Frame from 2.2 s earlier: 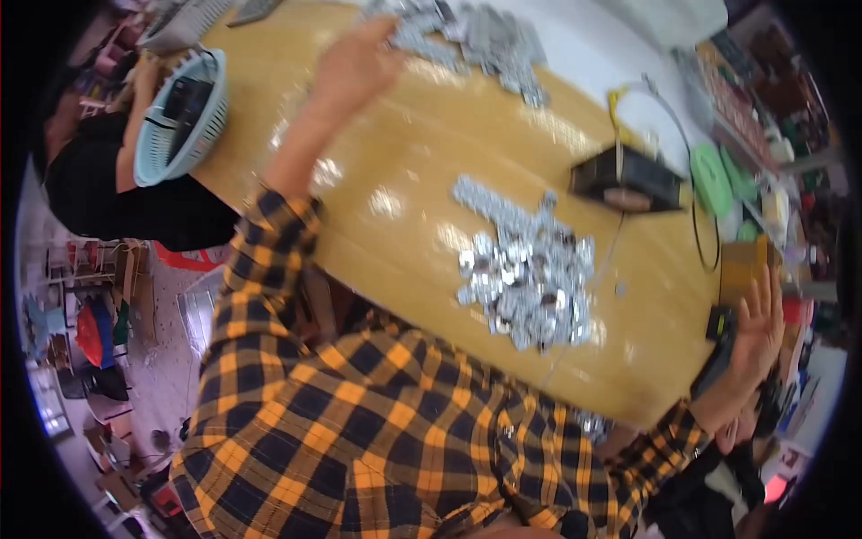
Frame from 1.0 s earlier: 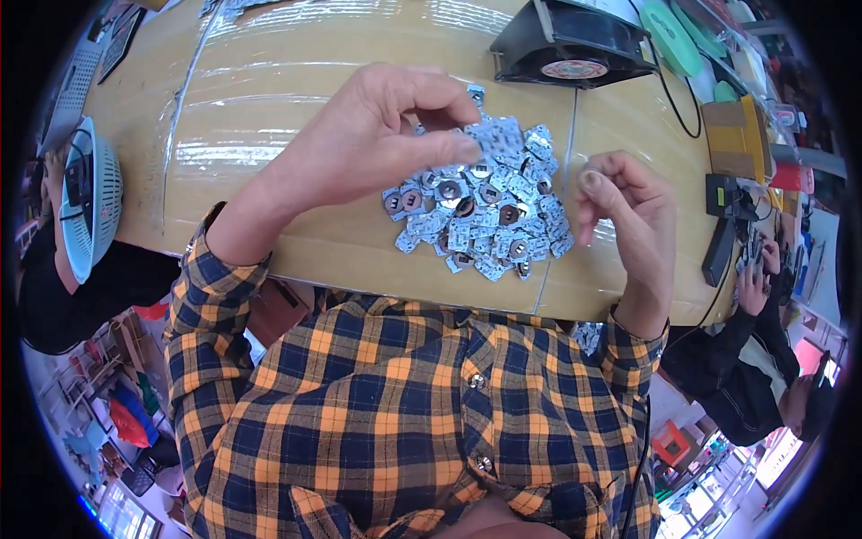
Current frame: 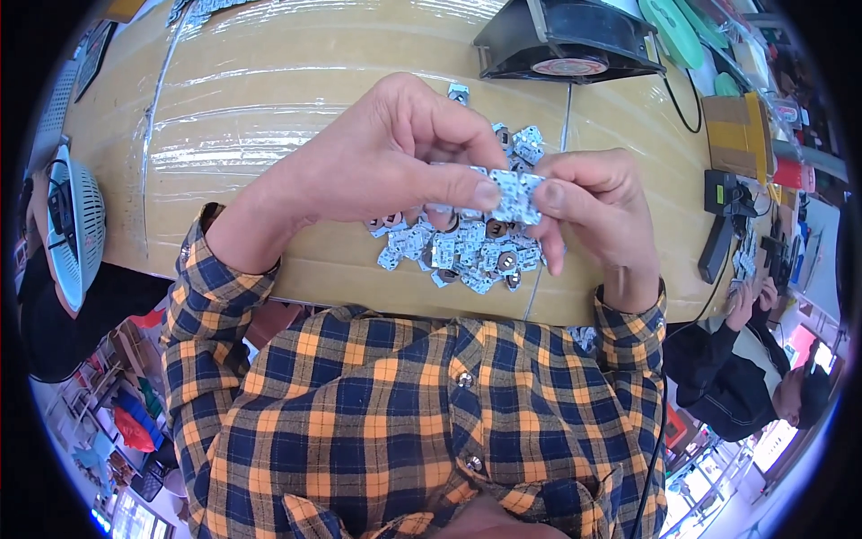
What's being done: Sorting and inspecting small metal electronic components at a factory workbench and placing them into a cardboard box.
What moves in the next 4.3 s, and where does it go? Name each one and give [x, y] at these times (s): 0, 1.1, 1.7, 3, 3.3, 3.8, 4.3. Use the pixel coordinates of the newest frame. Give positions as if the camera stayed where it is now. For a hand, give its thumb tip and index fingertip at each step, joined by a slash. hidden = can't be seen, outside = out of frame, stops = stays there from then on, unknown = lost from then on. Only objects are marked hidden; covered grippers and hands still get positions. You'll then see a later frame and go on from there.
strip of white circuit boards: [478, 189] hidden hidden [472, 141] [469, 144] [475, 142] [470, 133]
left hand: [490, 196]/[497, 190] [469, 161]/[496, 138] [475, 151]/[496, 131] [498, 159]/[504, 138] [490, 165]/[492, 146] [490, 168]/[492, 154] [491, 164]/[497, 138]
right hand: [540, 188]/[529, 205] [534, 155]/[533, 182] [535, 142]/[531, 173] [526, 168]/[536, 191] [526, 162]/[524, 181] [533, 163]/[527, 192] [531, 192]/[531, 158]

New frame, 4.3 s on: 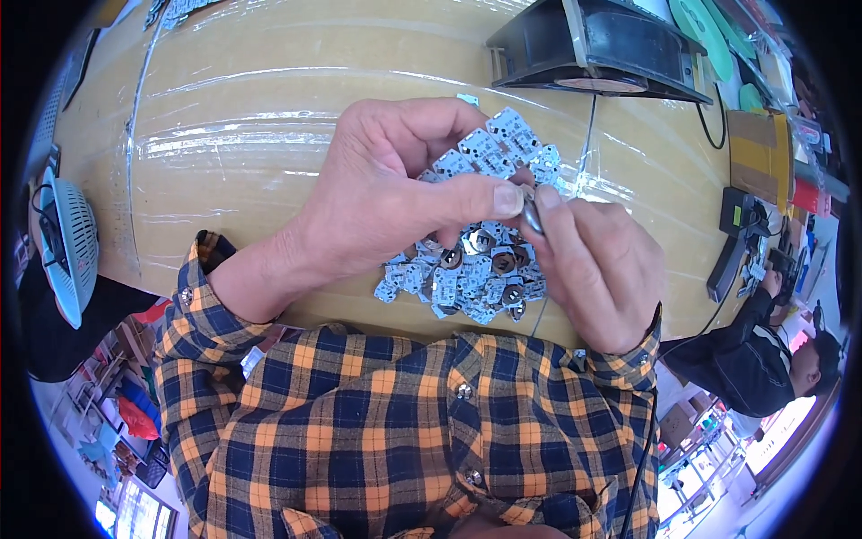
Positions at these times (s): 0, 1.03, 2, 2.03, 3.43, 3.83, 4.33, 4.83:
strip of white circuit boards: [480, 152] [477, 151] [492, 171] [491, 171] [522, 179] [523, 174] [524, 168] [525, 163]
small white circuit board: [525, 202] [534, 200] [539, 209] [537, 208] [544, 188] [558, 165] [555, 158] [546, 169]
left hand: [503, 196]/[511, 161] [513, 208]/[516, 149] [521, 212]/[513, 197] [522, 209]/[513, 196] [486, 197]/[499, 163] [498, 185]/[528, 150] [496, 177]/[516, 140] [498, 176]/[506, 148]
right hand: [544, 221]/[549, 192] [537, 224]/[562, 209] [554, 208]/[552, 229] [552, 205]/[548, 226] [559, 170]/[551, 215] [580, 147]/[569, 196] [573, 140]/[559, 178] [558, 155]/[550, 196]

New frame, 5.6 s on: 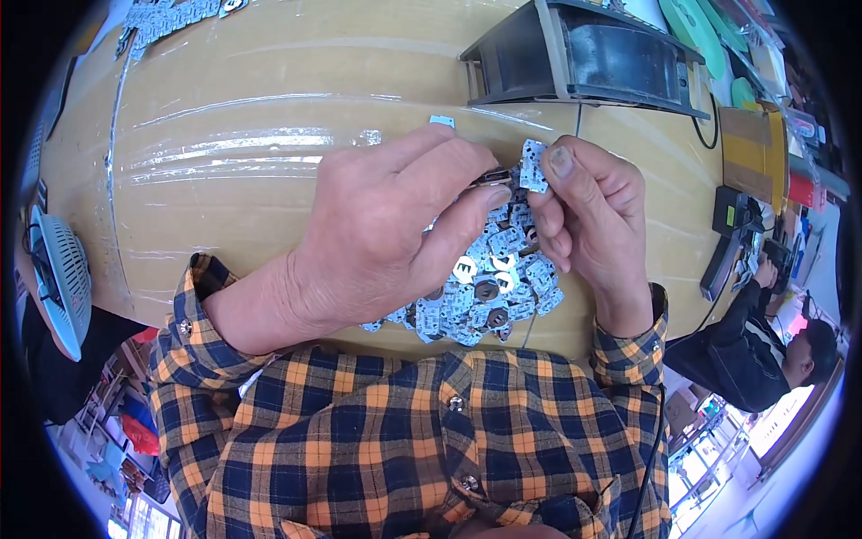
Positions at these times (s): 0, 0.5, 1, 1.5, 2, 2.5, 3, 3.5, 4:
strip of white circuit boards: [490, 178] [479, 175] [467, 171] [454, 168] [450, 172] [452, 179] [450, 183] [449, 175] [453, 171]
silver coin battery: hidden hidden hidden hidden [527, 231] [520, 233] [547, 241] [538, 237] [534, 242]
small white circuit board: [533, 166] [527, 190] [531, 193] [530, 188] [518, 217] [513, 220] [515, 211] [516, 205] [523, 210]
left hand: [478, 193]/[487, 166] [473, 202]/[488, 166] [469, 204]/[487, 173] [485, 209]/[490, 170] [495, 247]/[515, 179] [488, 259]/[509, 202] [472, 242]/[513, 183] [480, 245]/[512, 183] [499, 247]/[522, 176]
right hand: [556, 149]/[542, 201] [546, 178]/[530, 206] [549, 173]/[540, 214] [541, 186]/[535, 190] [521, 225]/[541, 190] [542, 241]/[541, 225] [546, 243]/[562, 224] [534, 242]/[556, 225] [540, 247]/[555, 227]

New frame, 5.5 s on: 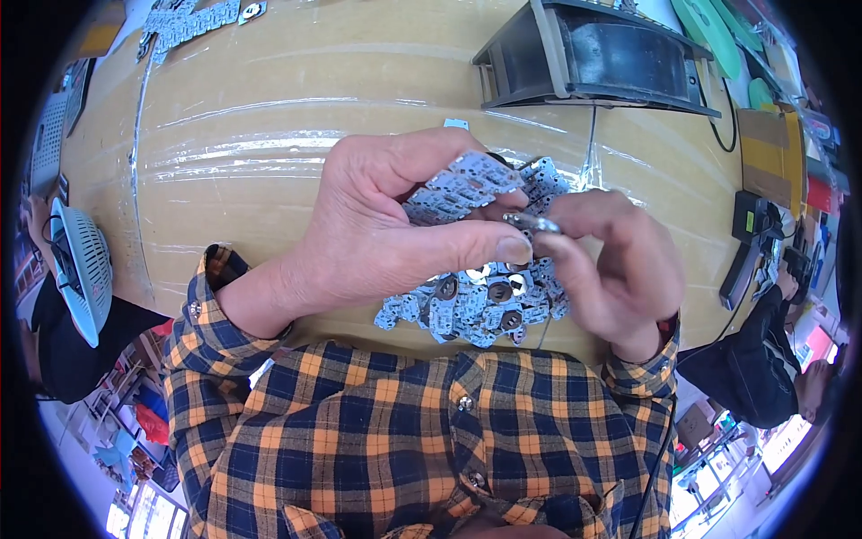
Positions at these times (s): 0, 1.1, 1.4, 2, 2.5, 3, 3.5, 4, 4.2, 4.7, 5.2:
strip of white circuit boards: [461, 189] [478, 180] [492, 180] [528, 158] [439, 131] [395, 136] [392, 140] [402, 152] [434, 176] [468, 174] [473, 191]
small white circuit board: [525, 221] [535, 212] [538, 213] hidden hidden [564, 208] [541, 216] [590, 207] [579, 209] [533, 218] [525, 222]
left hand: [509, 247]/[509, 201] [522, 226]/[524, 211] [524, 229]/[527, 217] [548, 204]/[534, 197] [476, 175]/[459, 149] [434, 150]/[436, 146] [439, 150]/[436, 155] [448, 175]/[442, 169] [474, 206]/[472, 188] [511, 217]/[513, 203] [509, 234]/[515, 200]
right hand: [547, 238]/[559, 224] [556, 214]/[529, 217] [557, 207]/[548, 241] [557, 146]/[555, 180] [566, 182]/[558, 200] [560, 204]/[568, 216] [548, 209]/[563, 219] [600, 173]/[595, 212] [591, 174]/[583, 211] [549, 203]/[543, 224] [528, 223]/[534, 227]

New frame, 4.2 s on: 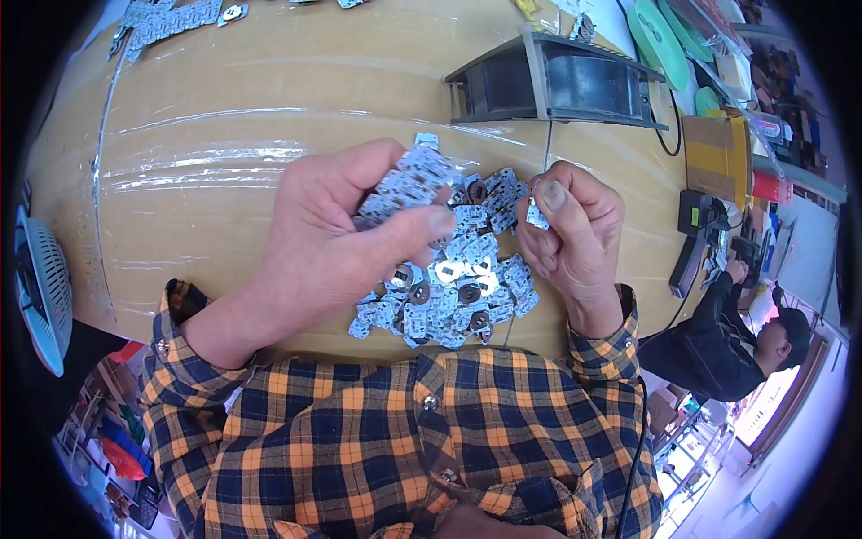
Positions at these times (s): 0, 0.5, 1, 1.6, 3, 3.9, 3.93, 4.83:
strip of white circuit boards: [407, 186] [439, 184] [442, 200] [435, 192] [417, 240] [431, 253] [432, 253] [428, 229]
small white circuit board: [537, 213] [498, 223] [490, 227] [489, 219] hidden hidden hidden hidden
left hand: [446, 213]/[441, 197] [479, 222]/[479, 210] [477, 238]/[481, 207] [470, 230]/[471, 203] [427, 211]/[449, 205] [448, 263]/[455, 253] [448, 265]/[455, 255] [457, 243]/[465, 227]
right hand: [548, 181]/[541, 215] [513, 209]/[505, 228] [493, 227]/[497, 231] [505, 220]/[500, 234] [771, 179]/[767, 186] [497, 249]/[500, 259] [496, 252]/[499, 262] [520, 204]/[509, 246]

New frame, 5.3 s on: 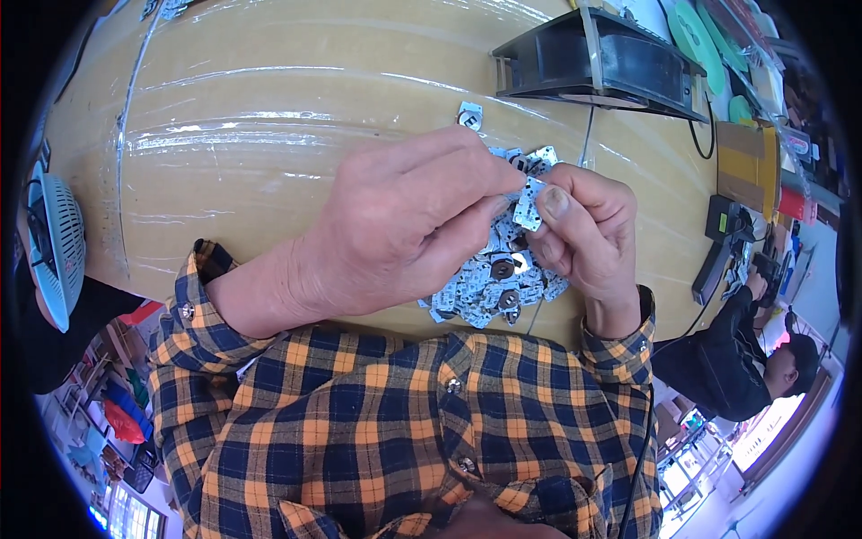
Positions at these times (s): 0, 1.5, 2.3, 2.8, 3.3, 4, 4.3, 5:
strip of white circuit boards: hidden [459, 206] [447, 185] [427, 147] [446, 145] [446, 162] [448, 169] [453, 182]
silver coin battery: hidden [528, 245] [576, 185] [595, 160] [545, 191] [537, 179] [531, 191] hidden
small white circuit board: [529, 203] [527, 234] [488, 208] [492, 181] [496, 156] [517, 165] [518, 171] [520, 180]
left hand: [478, 195]/[515, 180] [501, 266]/[532, 209] [469, 213]/[478, 175] [475, 161]/[454, 164] [491, 156]/[486, 161] [500, 178]/[493, 168] [501, 182]/[489, 174] [503, 201]/[492, 192]
right hand: [547, 187]/[532, 220] [544, 240]/[557, 228] [598, 165]/[607, 190] [583, 157]/[586, 157] [553, 192]/[533, 162] [553, 176]/[540, 162] [545, 185]/[542, 174] [547, 187]/[535, 182]

